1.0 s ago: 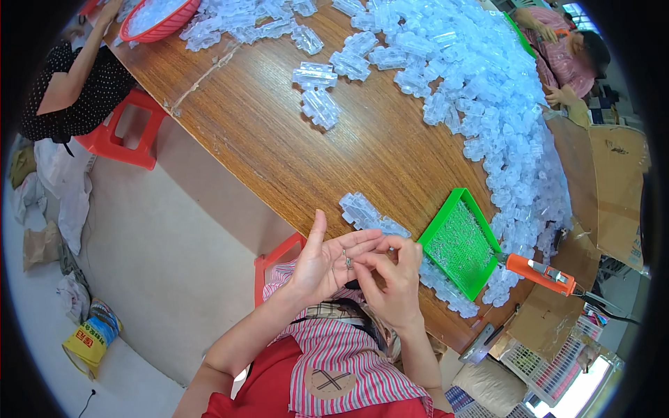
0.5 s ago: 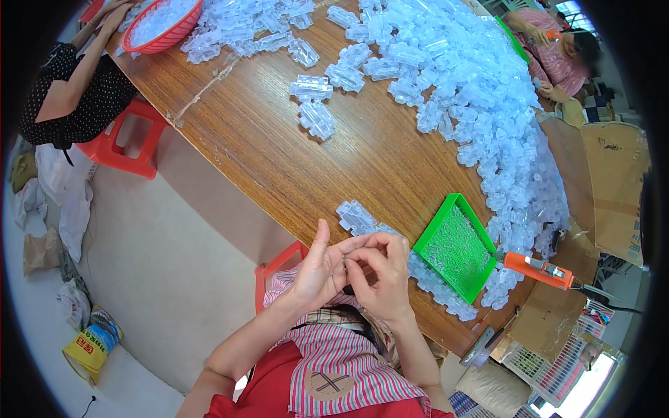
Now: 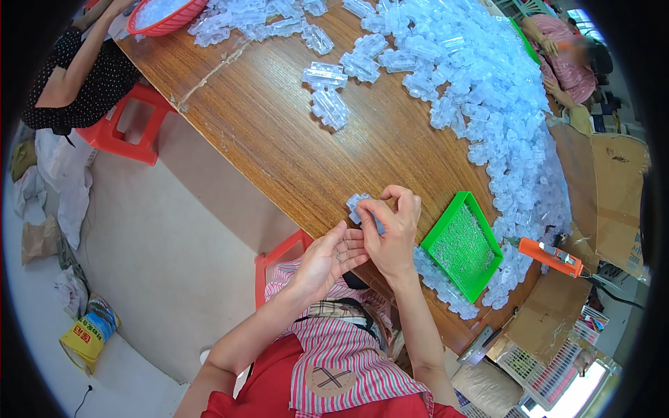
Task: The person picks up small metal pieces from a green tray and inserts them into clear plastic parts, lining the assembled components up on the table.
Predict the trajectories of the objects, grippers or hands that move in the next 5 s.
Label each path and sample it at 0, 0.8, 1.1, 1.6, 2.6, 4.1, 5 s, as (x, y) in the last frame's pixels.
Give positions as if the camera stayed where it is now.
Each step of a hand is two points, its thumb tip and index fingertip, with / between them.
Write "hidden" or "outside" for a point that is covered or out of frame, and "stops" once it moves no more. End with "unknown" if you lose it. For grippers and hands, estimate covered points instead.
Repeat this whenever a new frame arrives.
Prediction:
handful of small metal pieces: (351, 257) (352, 258) (447, 231) hidden hidden hidden hidden
left hand: (339, 220)/(361, 234) (351, 222)/(376, 238) (456, 199)/(464, 213) (486, 206)/(480, 183) outside unknown
right hand: (362, 211)/(366, 206) (422, 267)/(423, 273) (455, 324)/(450, 329) (457, 331)/(452, 332) unknown

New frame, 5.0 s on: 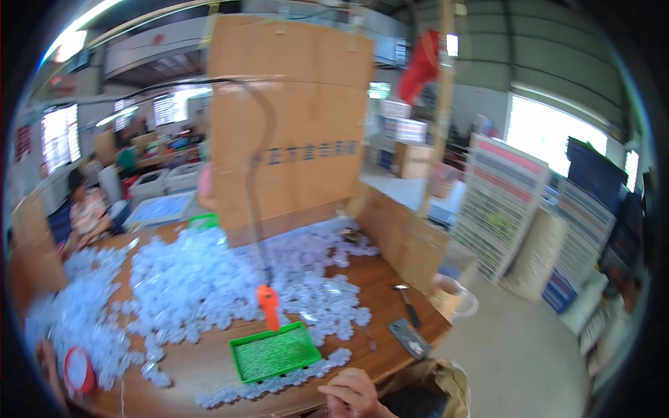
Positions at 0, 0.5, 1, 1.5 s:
right hand: (331, 392)/(325, 388) (334, 381)/(327, 377) (333, 346)/(326, 338) (341, 323)/(349, 304)

